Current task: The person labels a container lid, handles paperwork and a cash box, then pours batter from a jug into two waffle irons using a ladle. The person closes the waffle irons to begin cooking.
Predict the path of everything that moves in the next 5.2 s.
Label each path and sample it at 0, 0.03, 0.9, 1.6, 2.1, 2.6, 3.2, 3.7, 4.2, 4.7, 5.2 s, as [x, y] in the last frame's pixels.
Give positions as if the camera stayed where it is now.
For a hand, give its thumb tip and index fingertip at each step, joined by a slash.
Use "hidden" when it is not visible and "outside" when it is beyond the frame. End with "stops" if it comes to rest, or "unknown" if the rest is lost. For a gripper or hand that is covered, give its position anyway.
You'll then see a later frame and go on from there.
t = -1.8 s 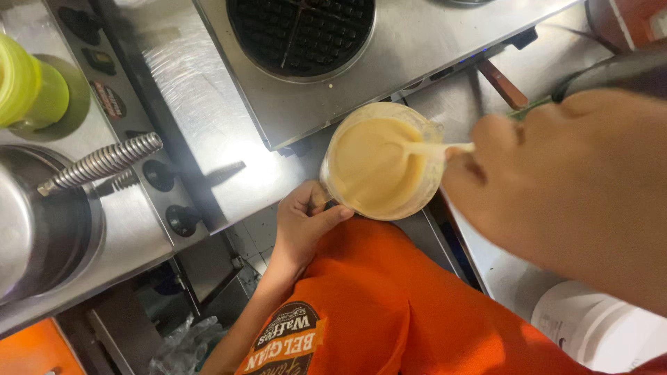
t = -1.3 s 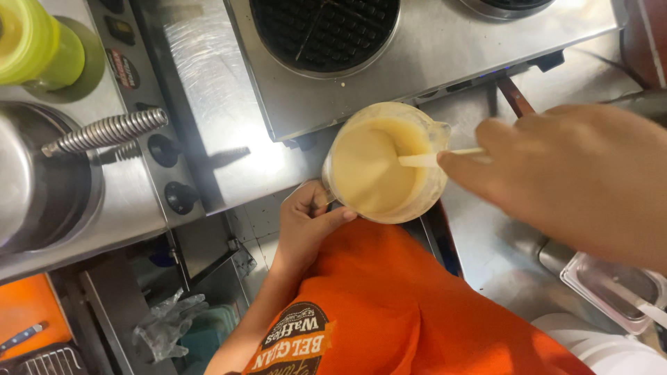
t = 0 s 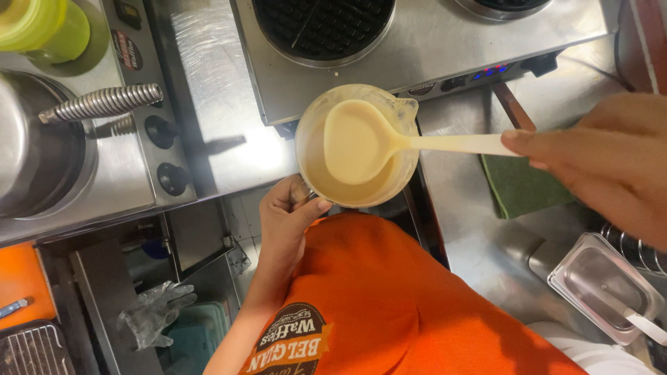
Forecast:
white plastic ladle: [422, 143] [422, 142] outside outside outside outside outside outside outside outside outside
right hand: [555, 167]/[512, 138] [556, 161]/[513, 134] [521, 26]/[507, 14] outside [446, 1]/outside outside [433, 38]/[418, 21] outside [468, 43]/[451, 30] outside outside

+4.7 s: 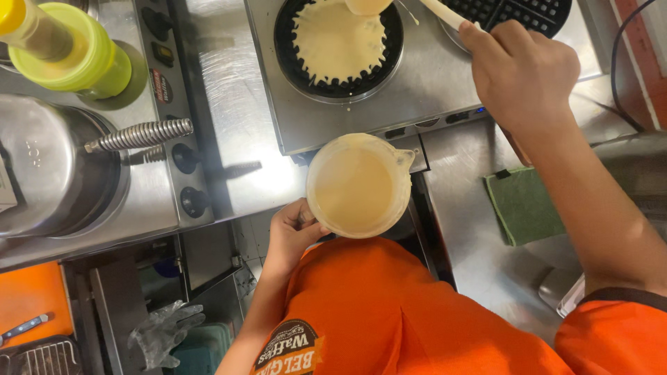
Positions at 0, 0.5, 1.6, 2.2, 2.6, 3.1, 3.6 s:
white plastic ladle: [427, 4] [435, 6] outside [347, 13] [388, 4] [385, 8] [367, 41]
right hand: [487, 32]/[470, 30] [478, 27]/[459, 19] [452, 16]/[452, 18] [409, 32]/[404, 30] [451, 42]/[433, 35] [452, 67]/[435, 59] [440, 64]/[433, 51]

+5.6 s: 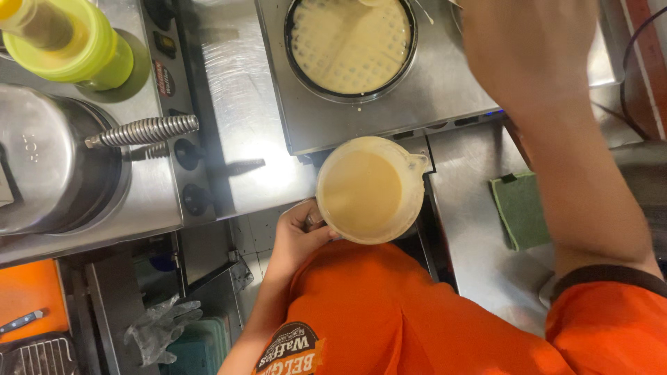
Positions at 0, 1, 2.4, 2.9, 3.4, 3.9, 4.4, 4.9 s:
white plastic ladle: hidden hidden hidden [361, 42] [383, 61] [438, 52] [393, 47] [439, 26]
left hand: [338, 229]/[320, 228] [338, 228]/[326, 225] [340, 228]/[321, 226] [337, 229]/[332, 219] [339, 229]/[333, 221] [338, 228]/[328, 224] [336, 229]/[335, 210] [337, 228]/[335, 214]

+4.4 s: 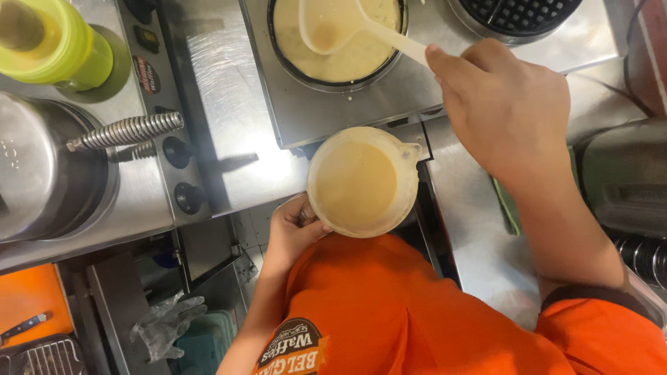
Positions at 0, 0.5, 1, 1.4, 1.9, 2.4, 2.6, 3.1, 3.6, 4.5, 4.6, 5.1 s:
white plastic ladle: [377, 31] [426, 5] [462, 12] [444, 34] [438, 14] hidden hidden hidden hidden [409, 155] [410, 155] [409, 149]
left hand: [331, 223]/[329, 204] [333, 222]/[329, 207] [332, 221]/[328, 207] [332, 221]/[330, 201] [331, 220]/[327, 204] [333, 221]/[326, 210] [331, 220]/[327, 209] [330, 219]/[327, 202] [331, 219]/[328, 202] [333, 219]/[317, 220] [334, 219]/[313, 224] [329, 224]/[321, 217]
right hand: [455, 71]/[444, 58] [465, 39]/[458, 19] [487, 32]/[479, 20] [514, 81]/[506, 64] [514, 88]/[507, 74] [494, 7]/outside outside outside [488, 2]/[477, 4] [535, 192]/[499, 166] [524, 200]/[484, 169] [536, 179]/[510, 156]

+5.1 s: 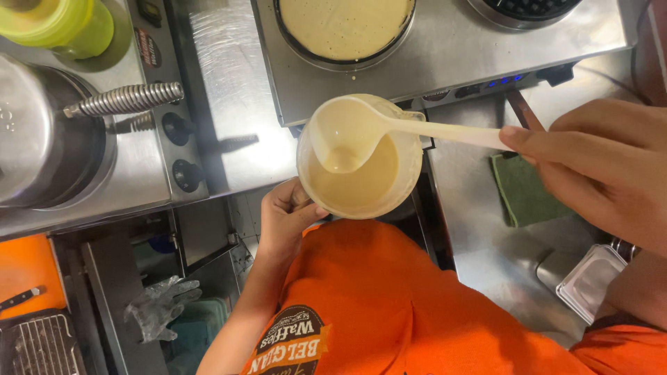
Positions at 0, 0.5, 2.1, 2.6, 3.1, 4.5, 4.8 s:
clear plastic batter jug: [360, 161] [363, 156] [351, 151] [325, 180] [254, 230] [458, 233] [471, 215]
white plastic ladle: [412, 126] [428, 9] outside [279, 106] [187, 158] [515, 225] [550, 201]
left hand: [327, 205]/[320, 198] [329, 206]/[315, 206] [320, 204]/[307, 205] [311, 234]/[306, 218] [263, 284]/[249, 265] [401, 260]/[361, 249] [414, 248]/[373, 238]
right hand: [540, 158]/[515, 134] [562, 56]/[552, 31] [496, 62]/[510, 64] outside unknown

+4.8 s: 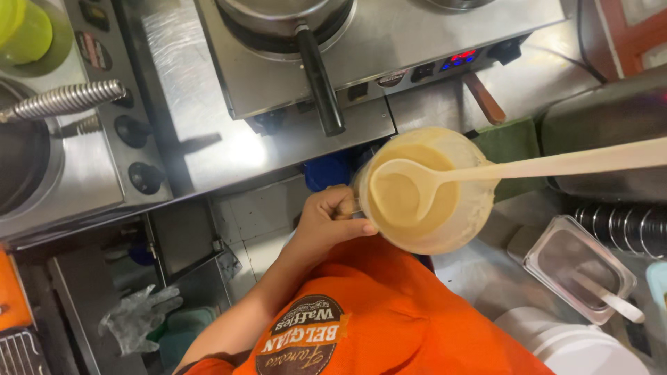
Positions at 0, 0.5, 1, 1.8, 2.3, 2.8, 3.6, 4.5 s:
clear plastic batter jug: [425, 191] [307, 234] [230, 263] [299, 242] [439, 189] [501, 143] [482, 102] [482, 95]
white plastic ladle: [500, 171] [399, 185] [304, 206] [387, 215] [492, 195] [566, 163] [561, 134] [566, 127]
left hand: [372, 228]/[333, 222] [275, 273]/[265, 255] [206, 307]/[197, 286] [258, 276]/[242, 263] [385, 217]/[351, 207] [438, 174]/[405, 165] [427, 136]/[394, 134] [425, 132]/[395, 132]
right hand: [532, 191]/[516, 172] [406, 136]/[404, 138] [273, 125]/[281, 140] [404, 99]/[374, 130] [594, 256]/[570, 215] [632, 191]/[630, 165] outside outside

